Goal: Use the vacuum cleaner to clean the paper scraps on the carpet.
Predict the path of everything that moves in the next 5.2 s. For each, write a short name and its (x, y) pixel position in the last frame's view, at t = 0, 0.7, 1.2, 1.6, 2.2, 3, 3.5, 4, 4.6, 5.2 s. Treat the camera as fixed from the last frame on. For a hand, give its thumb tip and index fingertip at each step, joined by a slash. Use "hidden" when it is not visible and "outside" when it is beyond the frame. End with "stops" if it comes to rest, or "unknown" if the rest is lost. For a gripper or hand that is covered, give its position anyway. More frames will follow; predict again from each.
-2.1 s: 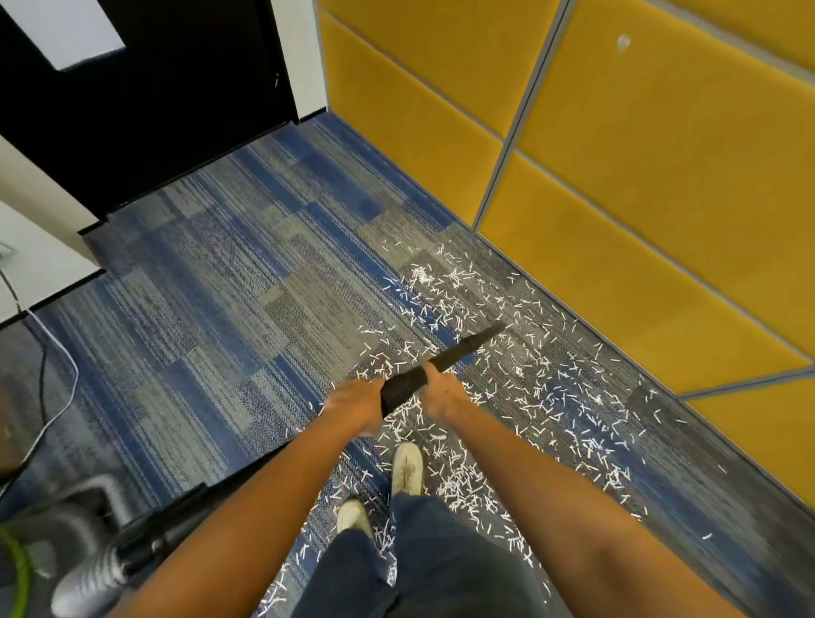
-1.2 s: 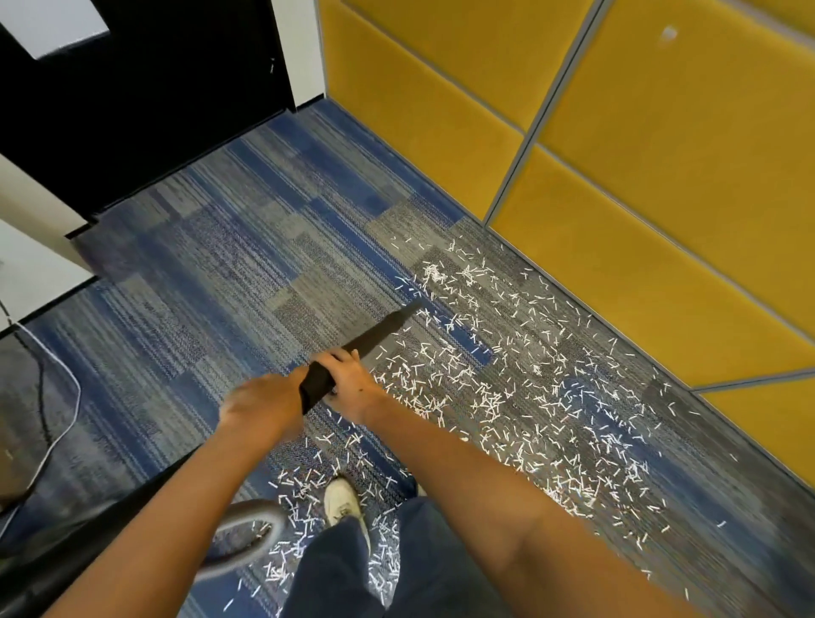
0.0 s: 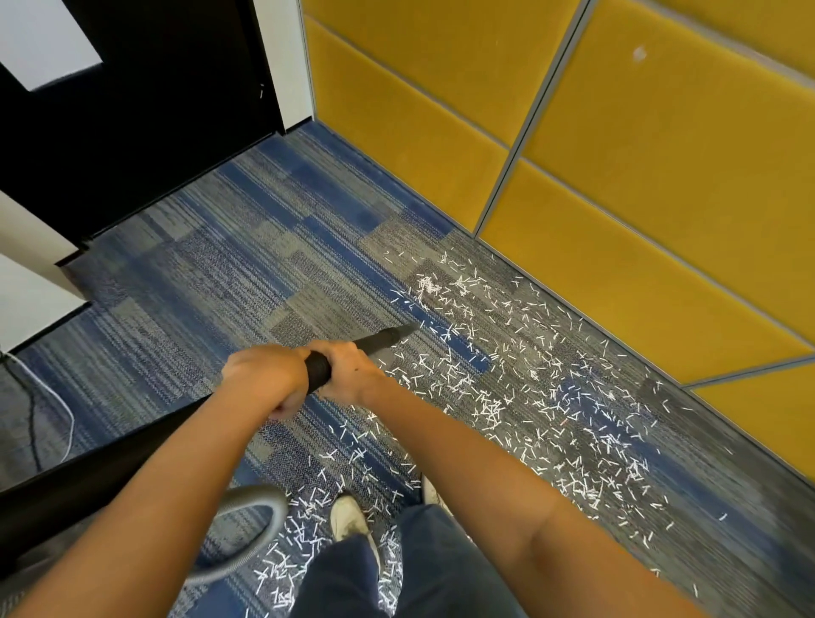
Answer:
black vacuum wand with grey hose: (312, 371) (363, 383) (361, 420) (356, 439) (261, 392) (176, 584) outside outside (435, 615) (431, 583)
left hand: (266, 409)/(301, 362) (328, 414)/(355, 365) (321, 453)/(367, 401) (306, 467)/(370, 421) (363, 456)/(352, 412) outside/(281, 580) outside/(273, 597) outside/(356, 582) outside/(415, 593) outside/(420, 557)
right hand: (327, 385)/(311, 369) (370, 393)/(352, 374) (371, 432)/(362, 407) (368, 450)/(364, 419) (391, 439)/(386, 387) (360, 496)/(358, 498) (292, 521)/(330, 500) (350, 538)/(371, 508) (410, 553)/(435, 514) (409, 523)/(428, 479)

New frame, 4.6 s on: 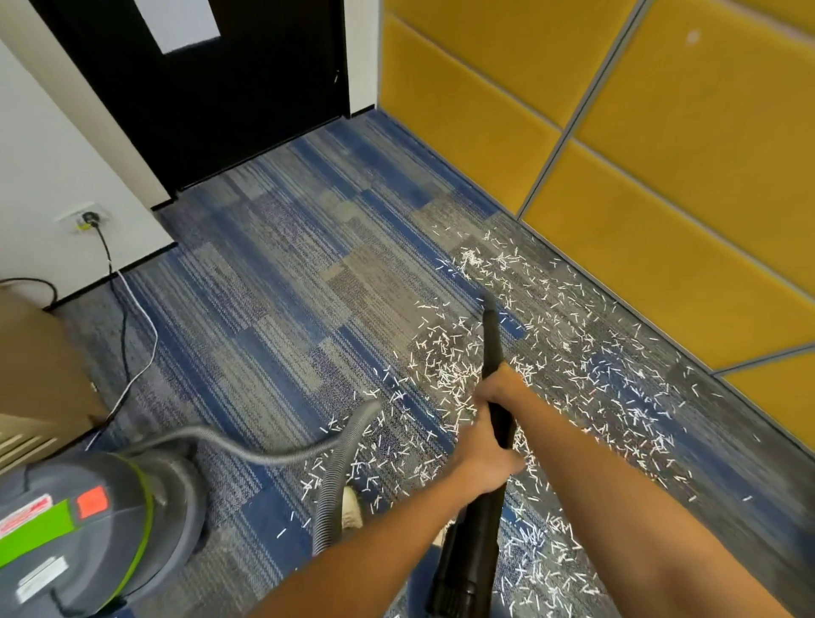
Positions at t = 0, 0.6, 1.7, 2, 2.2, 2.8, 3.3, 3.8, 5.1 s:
black vacuum wand with grey hose: (500, 428) (497, 408) (576, 376) (608, 387) (597, 388) (565, 365) (582, 361) (561, 342) (533, 331)
left hand: (517, 464)/(490, 400) (520, 433)/(493, 378) (614, 392)/(574, 347) (639, 406)/(602, 361) (626, 407)/(588, 358) (597, 384)/(559, 338) (617, 376)/(572, 330) (590, 354)/(560, 317) (548, 345)/(535, 306)
right hand: (477, 394)/(497, 376) (478, 373)/(492, 350) (544, 344)/(550, 321) (579, 357)/(592, 340) (567, 357)/(574, 341) (538, 335)/(548, 314) (556, 335)/(557, 312) (536, 317)/(540, 300) (522, 305)/(539, 296)

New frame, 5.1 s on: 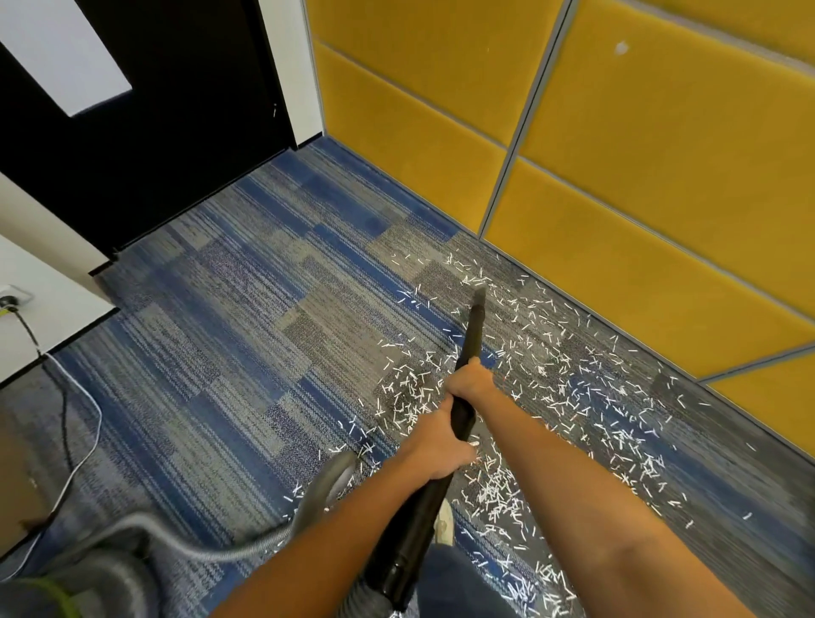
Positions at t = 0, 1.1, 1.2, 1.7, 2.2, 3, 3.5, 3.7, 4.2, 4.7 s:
black vacuum wand with grey hose: (461, 422) (487, 410) (474, 405) (502, 412) (532, 425) (393, 449) (337, 445) (348, 449) (398, 447) (359, 470)
left hand: (468, 455)/(457, 396) (493, 430)/(471, 379) (485, 424)/(460, 373) (501, 442)/(496, 392) (534, 455)/(526, 409) (387, 475)/(382, 414) (328, 467)/(320, 421) (339, 482)/(329, 435) (385, 480)/(374, 434) (346, 513)/(332, 458)
right hand: (451, 384)/(473, 366) (465, 378)/(483, 349) (454, 375)/(469, 343) (487, 384)/(515, 358) (509, 380)/(537, 378) (373, 408)/(404, 371) (321, 416)/(340, 382) (336, 422)/(358, 381) (379, 417)/(403, 385) (346, 441)/(365, 403)

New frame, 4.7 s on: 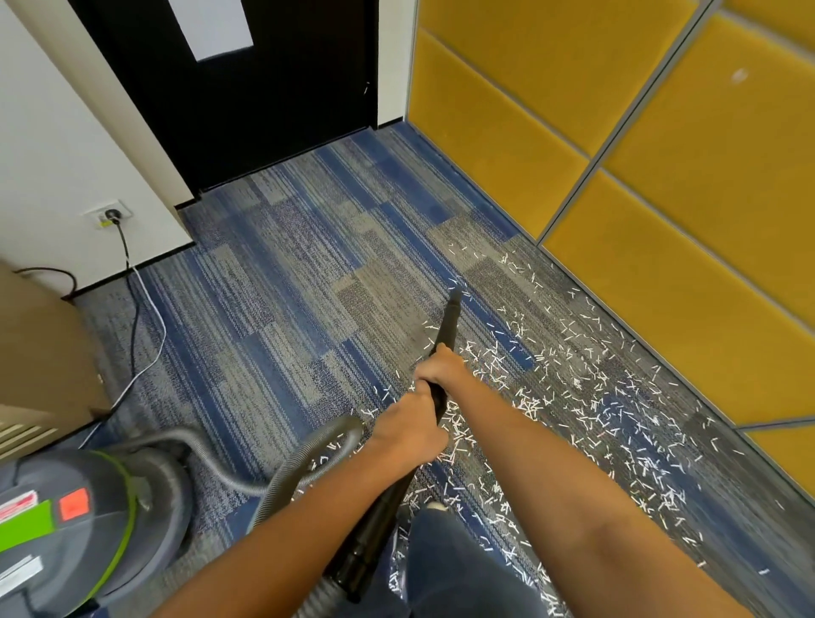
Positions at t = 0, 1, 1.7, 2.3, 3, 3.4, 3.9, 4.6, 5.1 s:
black vacuum wand with grey hose: (437, 404) (374, 468) (290, 519) (322, 537) (423, 559) (435, 558) (472, 555) (464, 520) (485, 521)
left hand: (434, 429)/(422, 384) (348, 503)/(356, 453) (244, 570)/(264, 505) (277, 590)/(297, 530) (399, 609)/(412, 541) (419, 613)/(426, 534) (452, 610)/(464, 543) (452, 564)/(460, 490) (478, 563)/(482, 497)
right hand: (424, 380)/(441, 353) (362, 429)/(400, 399) (286, 470)/(321, 448) (329, 486)/(358, 473) (418, 500)/(439, 492) (424, 501)/(445, 483) (460, 504)/(482, 488) (454, 472)/(473, 452) (470, 471)/(498, 447)

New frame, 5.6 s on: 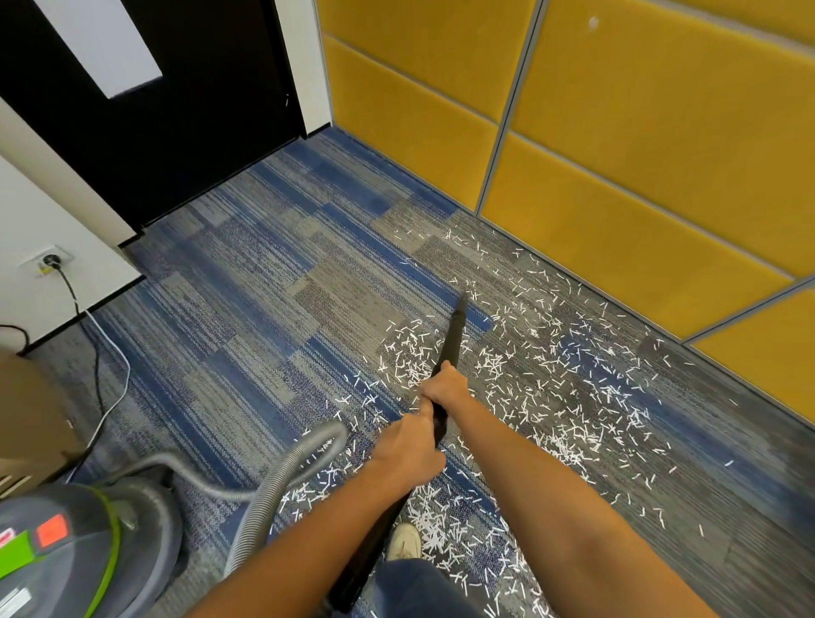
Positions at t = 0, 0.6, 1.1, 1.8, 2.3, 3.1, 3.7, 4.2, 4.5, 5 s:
black vacuum wand with grey hose: (439, 423) (462, 424) (422, 408) (404, 376) (460, 366) (397, 342) (379, 316) (380, 277) (390, 258) (432, 254)
left hand: (429, 449)/(427, 396) (450, 447)/(450, 398) (410, 428)/(411, 372) (393, 391)/(391, 349) (455, 380)/(449, 343) (394, 351)/(379, 316) (369, 327)/(364, 286) (374, 280)/(364, 249) (385, 259)/(372, 228) (429, 254)/(420, 225)
right hand: (426, 390)/(443, 371) (446, 392)/(463, 379) (407, 375)/(424, 361) (392, 352)/(408, 343) (445, 344)/(456, 333) (379, 321)/(393, 296) (369, 301)/(380, 289) (364, 265)/(374, 253) (372, 246)/(380, 234) (422, 241)/(431, 233)

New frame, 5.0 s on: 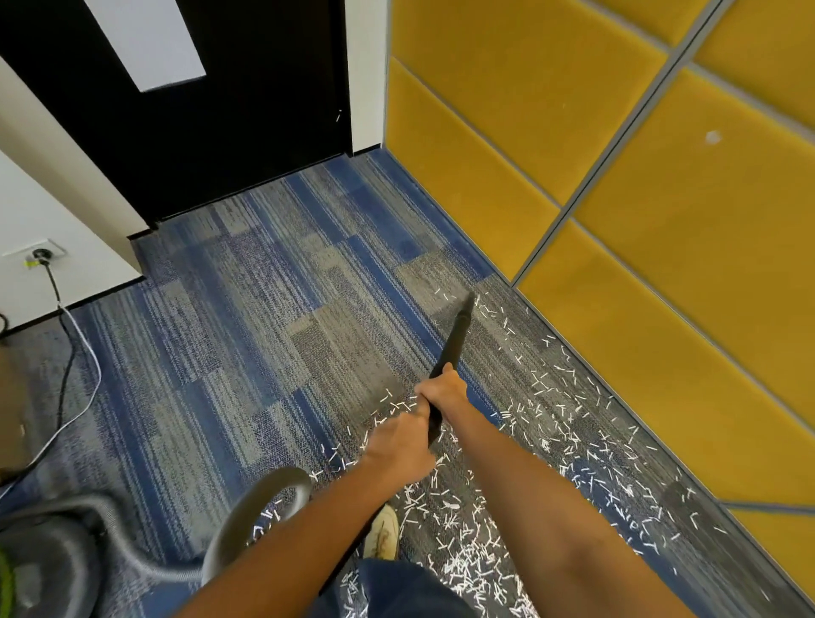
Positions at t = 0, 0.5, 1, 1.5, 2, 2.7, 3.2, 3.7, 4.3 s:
black vacuum wand with grey hose: (433, 426) (442, 438) (382, 424) (435, 424) (442, 398) (414, 398) (349, 427) (327, 472) (355, 511)
left hand: (424, 449)/(424, 393) (431, 459)/(432, 403) (369, 446)/(370, 392) (422, 443)/(425, 389) (435, 413)/(438, 358) (403, 417)/(404, 360) (328, 454)/(330, 399) (292, 507)/(308, 438) (324, 553)/(341, 481)
right hand: (427, 392)/(443, 376) (434, 405)/(450, 396) (367, 394)/(384, 374) (424, 391)/(440, 378) (435, 364)/(449, 355) (404, 368)/(423, 351) (330, 399)/(349, 380) (321, 432)/(338, 421) (349, 460)/(365, 451)

